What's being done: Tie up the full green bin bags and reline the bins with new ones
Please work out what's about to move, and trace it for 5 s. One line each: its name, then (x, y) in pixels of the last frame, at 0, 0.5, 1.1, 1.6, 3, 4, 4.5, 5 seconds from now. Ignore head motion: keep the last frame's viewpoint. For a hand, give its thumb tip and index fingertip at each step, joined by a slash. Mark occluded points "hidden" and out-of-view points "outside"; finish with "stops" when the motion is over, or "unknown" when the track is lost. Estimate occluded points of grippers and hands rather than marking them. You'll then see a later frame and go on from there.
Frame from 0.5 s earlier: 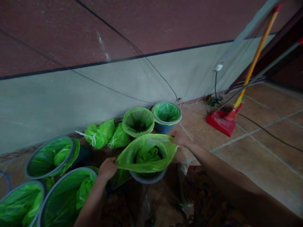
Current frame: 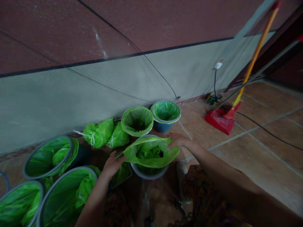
green bin bag with white drawstring: (150, 153) (150, 153) (149, 153) (149, 152) (153, 157) (150, 160) stops
left hand: (125, 156)/(117, 153) (123, 157)/(124, 157) (122, 156)/(121, 153) (118, 152)/(120, 154) (150, 145)/(151, 149) (147, 146)/(147, 153) (147, 149)/(151, 148) (143, 147)/(147, 144)
right hand: (169, 147)/(166, 138) (164, 133)/(161, 134) (168, 141)/(169, 134) (175, 146)/(179, 149) (149, 125)/(150, 126) unknown

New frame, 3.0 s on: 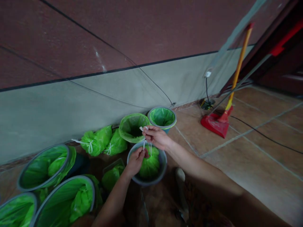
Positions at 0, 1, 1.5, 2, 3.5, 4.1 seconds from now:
left hand: (146, 150)/(148, 154) (144, 151)/(144, 159) (144, 155)/(147, 154) (139, 153)/(144, 149) (148, 159)/(147, 157) (145, 153)/(144, 154)

